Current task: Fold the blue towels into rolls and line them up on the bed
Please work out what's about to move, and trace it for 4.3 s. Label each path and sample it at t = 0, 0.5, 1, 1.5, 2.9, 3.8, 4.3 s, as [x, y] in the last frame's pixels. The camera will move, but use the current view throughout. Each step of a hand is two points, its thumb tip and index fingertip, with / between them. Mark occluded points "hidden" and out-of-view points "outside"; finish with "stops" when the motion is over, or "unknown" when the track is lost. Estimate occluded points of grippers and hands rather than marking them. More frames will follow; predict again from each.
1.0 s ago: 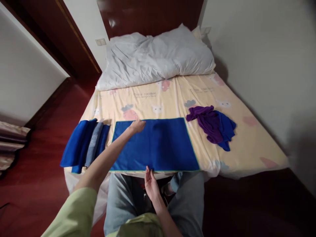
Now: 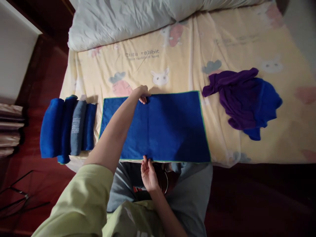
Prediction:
blue towel with green trim: [154, 128] [152, 126] [157, 136] hidden [54, 73] [140, 127] [139, 134]
left hand: [152, 98]/[148, 100] [148, 86]/[146, 88] [109, 29]/[108, 47] unknown
right hand: [147, 159]/[148, 159] [150, 162]/[149, 163] [219, 190]/[205, 180] unknown

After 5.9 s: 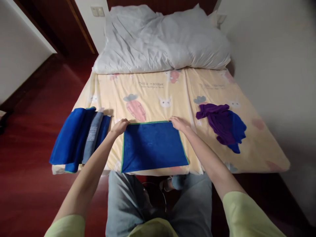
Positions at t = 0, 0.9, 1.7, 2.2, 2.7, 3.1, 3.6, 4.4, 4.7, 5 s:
blue towel with green trim: [154, 146] [153, 145] [152, 145] [153, 144] [154, 143] [153, 139] stops
left hand: [128, 124]/[130, 126] [125, 127]/[127, 127] [125, 125]/[127, 125] [124, 123]/[126, 123] [127, 126]/[126, 125] [127, 121]/[126, 118] [143, 129]/[140, 121] [136, 152]/[133, 140] [136, 152]/[133, 141] [135, 161]/[135, 150]

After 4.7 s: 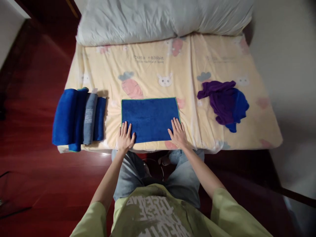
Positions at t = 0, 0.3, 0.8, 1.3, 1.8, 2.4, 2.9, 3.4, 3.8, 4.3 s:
blue towel with green trim: [151, 120] [151, 120] [151, 120] [149, 128] [150, 127] [150, 125] stops
left hand: [135, 133]/[131, 123] [133, 142]/[133, 132] [122, 145]/[127, 138] [115, 149]/[123, 144] [117, 149]/[123, 146] [118, 145]/[121, 141] [118, 144]/[119, 140] [117, 140]/[118, 138] stops
right hand: [169, 129]/[172, 119] [171, 135]/[171, 124] [181, 139]/[174, 133] [182, 150]/[173, 145] [181, 150]/[173, 146] [182, 149]/[177, 145] [181, 144]/[179, 140] [180, 141]/[178, 138] stops

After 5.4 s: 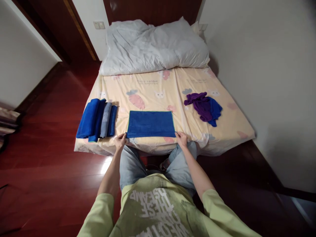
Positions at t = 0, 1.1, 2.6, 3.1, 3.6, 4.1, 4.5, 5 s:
left hand: [126, 134]/[125, 134] [127, 132]/[128, 132] [125, 143]/[130, 138] [126, 136]/[127, 134] [126, 132]/[126, 131] [126, 130]/[126, 130] [126, 130]/[126, 130] [127, 131]/[128, 128]
right hand: [175, 132]/[176, 133] [174, 132]/[173, 131] [176, 140]/[171, 136] [175, 134]/[173, 133] [174, 131]/[173, 130] [174, 130]/[173, 129] [173, 129]/[173, 130] [174, 131]/[173, 128]

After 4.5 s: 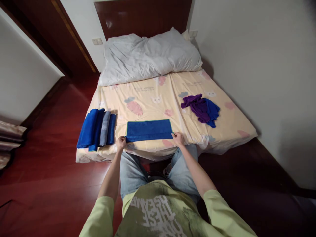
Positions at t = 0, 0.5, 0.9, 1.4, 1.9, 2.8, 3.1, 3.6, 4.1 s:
blue towel with green trim: [149, 130] [150, 130] [149, 130] [151, 136] [150, 136] [150, 135] [150, 135] [150, 134] [150, 138]
left hand: [125, 137]/[126, 137] [126, 138]/[127, 135] [129, 142]/[133, 136] [126, 148]/[130, 143] [127, 144]/[127, 143] [126, 140]/[127, 142] [127, 139]/[127, 140] [130, 143]/[134, 138] [125, 147]/[130, 142]
right hand: [172, 134]/[172, 134] [173, 136]/[172, 132] [171, 138]/[166, 134] [176, 144]/[169, 141] [175, 141]/[172, 139] [173, 134]/[174, 137] [172, 134]/[174, 135] [172, 140]/[167, 135] [174, 141]/[168, 139]

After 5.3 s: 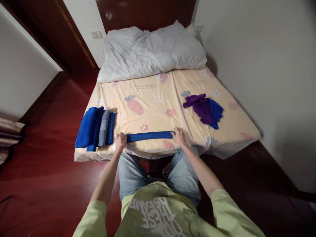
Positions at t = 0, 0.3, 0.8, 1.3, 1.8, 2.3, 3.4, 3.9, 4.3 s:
blue towel with green trim: [150, 136] [149, 136] [151, 153] [138, 156] [116, 132] stops
left hand: [126, 137]/[125, 135] [129, 141]/[132, 137] [126, 168]/[131, 164] [125, 185]/[130, 180] [114, 160]/[116, 153] [115, 153]/[116, 146] [117, 152]/[117, 144] [126, 168]/[128, 160] [146, 160]/[151, 156]
right hand: [172, 133]/[171, 131] [170, 137]/[166, 134] [173, 137]/[166, 137] [154, 131]/[150, 133] [123, 109]/[121, 111] [117, 110]/[116, 112] [116, 113]/[115, 114] [148, 136]/[142, 131] [189, 157]/[183, 152]

